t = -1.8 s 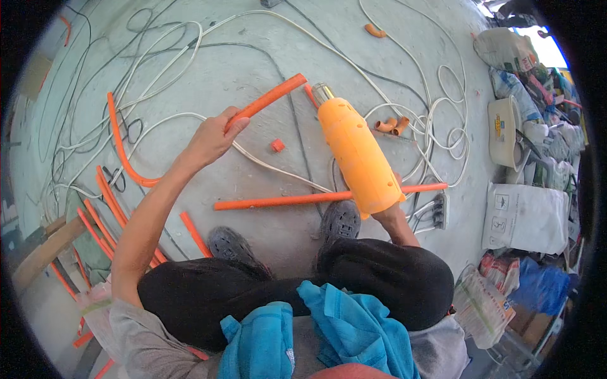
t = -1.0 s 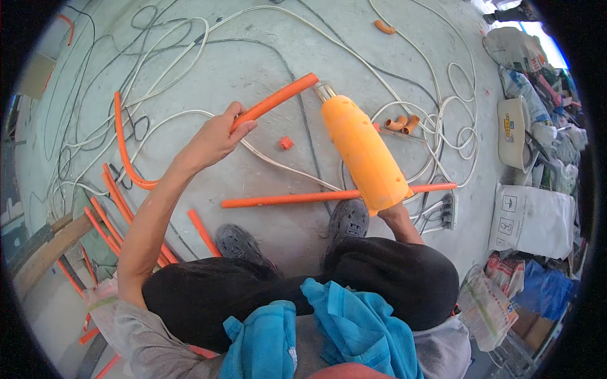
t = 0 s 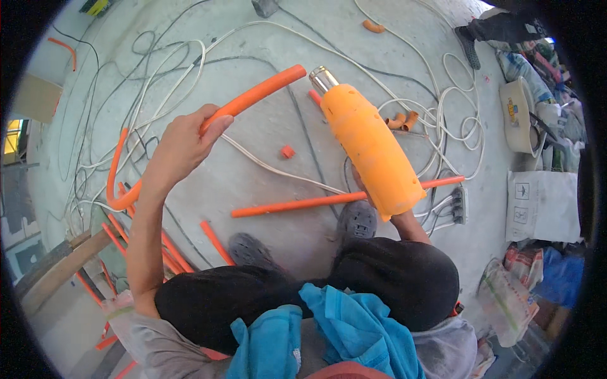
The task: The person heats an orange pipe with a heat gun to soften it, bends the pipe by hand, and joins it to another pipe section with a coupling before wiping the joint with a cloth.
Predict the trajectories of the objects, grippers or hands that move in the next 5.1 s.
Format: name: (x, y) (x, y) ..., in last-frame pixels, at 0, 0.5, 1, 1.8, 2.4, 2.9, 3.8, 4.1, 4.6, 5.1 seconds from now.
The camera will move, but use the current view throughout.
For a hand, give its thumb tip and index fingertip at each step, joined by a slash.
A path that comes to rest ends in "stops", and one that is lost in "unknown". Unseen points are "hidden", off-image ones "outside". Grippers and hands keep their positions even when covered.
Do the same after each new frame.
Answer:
bent orange pipe: (237, 104) (228, 93) (223, 85) (209, 70) (210, 76) (211, 80) (211, 67) (213, 66) (226, 68) (225, 72)
yellow heat gun: (363, 152) (360, 152) (360, 152) (374, 143) (362, 147) (369, 147) (370, 151) (356, 155) (364, 150) (360, 150)
left hand: (230, 118)/(218, 121) (214, 106)/(201, 116) (206, 99)/(194, 126) (206, 97)/(187, 87) (195, 98)/(181, 88) (199, 101)/(182, 97) (197, 76)/(184, 72) (205, 80)/(181, 74) (219, 85)/(189, 81) (217, 87)/(190, 89)

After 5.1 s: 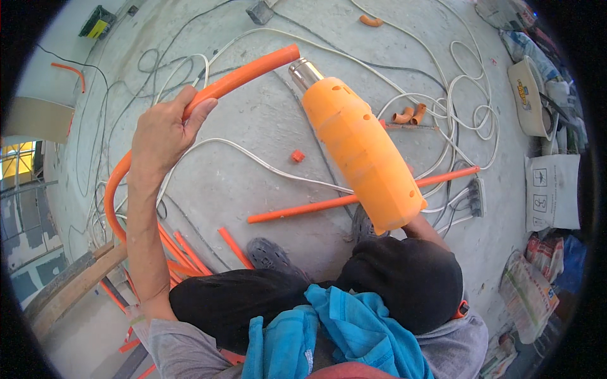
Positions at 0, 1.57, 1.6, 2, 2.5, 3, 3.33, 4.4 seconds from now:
bent orange pipe: (220, 88) (214, 91) (214, 91) (217, 92) (217, 93) (231, 101) (236, 102) (238, 105)
yellow heat gun: (364, 150) (357, 150) (358, 149) (353, 151) (355, 150) (353, 151) (349, 155) (345, 156)
left hand: (214, 104)/(190, 108) (211, 107)/(193, 102) (211, 107)/(194, 102) (214, 105)/(200, 99) (216, 108)/(207, 108) (232, 117)/(219, 120) (235, 117)/(223, 123) (235, 120)/(227, 128)
right hand: (364, 183)/(368, 164) (355, 182)/(358, 160) (355, 182)/(358, 160) (355, 182)/(358, 160) (355, 178)/(358, 156) (354, 177)/(358, 153) (354, 177)/(357, 153) (348, 175)/(350, 153)

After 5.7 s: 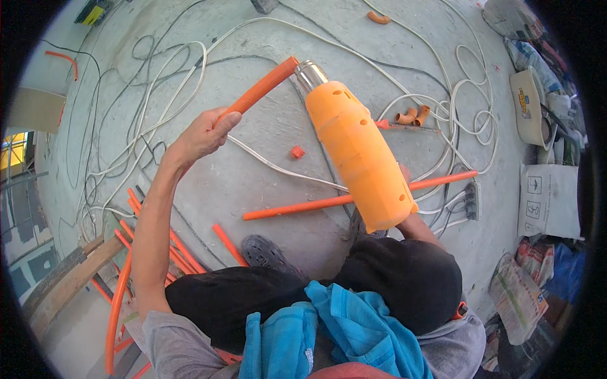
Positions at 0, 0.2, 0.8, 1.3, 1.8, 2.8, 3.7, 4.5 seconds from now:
left hand: (239, 112)/(231, 130) (235, 110)/(224, 130) (235, 109)/(217, 138) stops

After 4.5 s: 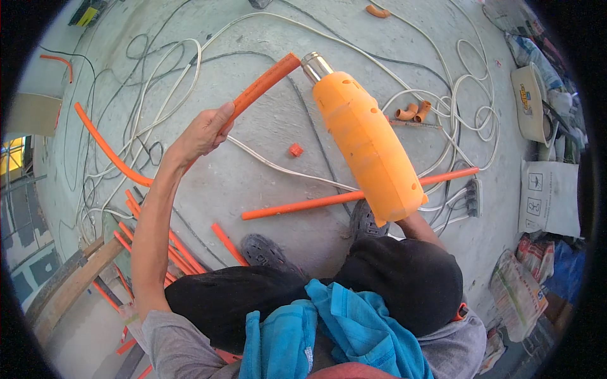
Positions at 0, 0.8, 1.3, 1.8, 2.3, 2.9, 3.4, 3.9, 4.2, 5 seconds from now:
bent orange pipe: (245, 99) (243, 95) (243, 97) (244, 98) (242, 99) (214, 72) (199, 63) (188, 68) (192, 69) (206, 94)
yellow heat gun: (370, 144) (363, 148) (353, 154) (366, 147) (352, 155) (366, 139) (359, 129) (374, 134) (384, 130) (372, 137)
left hand: (232, 102)/(217, 135) (231, 99)/(215, 134) (230, 100)/(215, 133) (230, 99)/(217, 133) (228, 100)/(214, 135) (202, 92)/(205, 107) (181, 86)/(188, 92) (185, 94)/(172, 92) (189, 93)/(168, 93) (203, 119)/(177, 123)
right hand: (358, 178)/(364, 157) (358, 179)/(363, 159) (353, 179)/(357, 159) (356, 180)/(361, 160) (352, 178)/(356, 159) (357, 169)/(363, 148) (353, 150)/(359, 127) (366, 161)/(373, 135) (375, 165)/(383, 141) (366, 171)/(372, 151)

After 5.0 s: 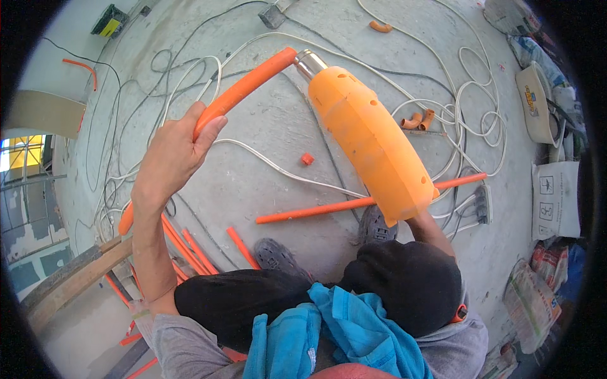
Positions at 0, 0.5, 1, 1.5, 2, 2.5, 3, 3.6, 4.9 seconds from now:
bent orange pipe: (226, 101) (230, 97) (231, 99) (229, 102) (228, 103) (251, 127) (264, 143) (248, 93) (252, 82)
yellow heat gun: (372, 140) (364, 150) (380, 142) (379, 145) (379, 145) (402, 96) (371, 92) (400, 113) (392, 151)
left hand: (223, 121)/(201, 125) (223, 114)/(207, 118) (226, 112)/(207, 121) (223, 114)/(205, 128) (222, 116)/(202, 132) (242, 141)/(218, 149) (256, 159)/(230, 162) (235, 109)/(220, 102) (250, 96)/(230, 89)
right hand: (367, 172)/(372, 153) (366, 174)/(370, 156) (367, 171)/(371, 154) (365, 171)/(369, 156) (363, 167)/(367, 153) (372, 126)/(373, 104) (342, 128)/(342, 104) (374, 140)/(377, 122) (361, 171)/(365, 148)

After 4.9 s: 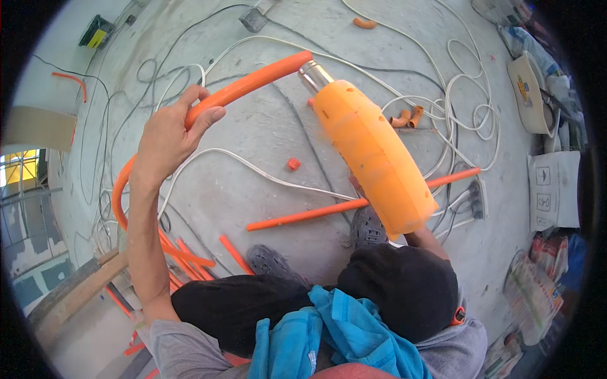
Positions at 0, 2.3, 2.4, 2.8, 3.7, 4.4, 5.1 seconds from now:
bent orange pipe: (225, 96) (224, 95) (229, 97) (231, 99) (236, 104) (238, 108) (239, 112)
yellow heat gun: (374, 153) (353, 161) (357, 161) (348, 164) (359, 161) stops
left hand: (223, 110)/(204, 104) (231, 108)/(213, 111) (234, 110)/(219, 112) (237, 113)/(224, 115) (242, 118)/(225, 129) (242, 126)/(220, 137) (245, 133)/(222, 141)
right hand: (343, 176)/(346, 152) (357, 177)/(362, 156) (359, 176)/(363, 156) (356, 177)/(361, 158) (358, 176)/(366, 157) (357, 176)/(362, 165) (355, 179)/(361, 163)

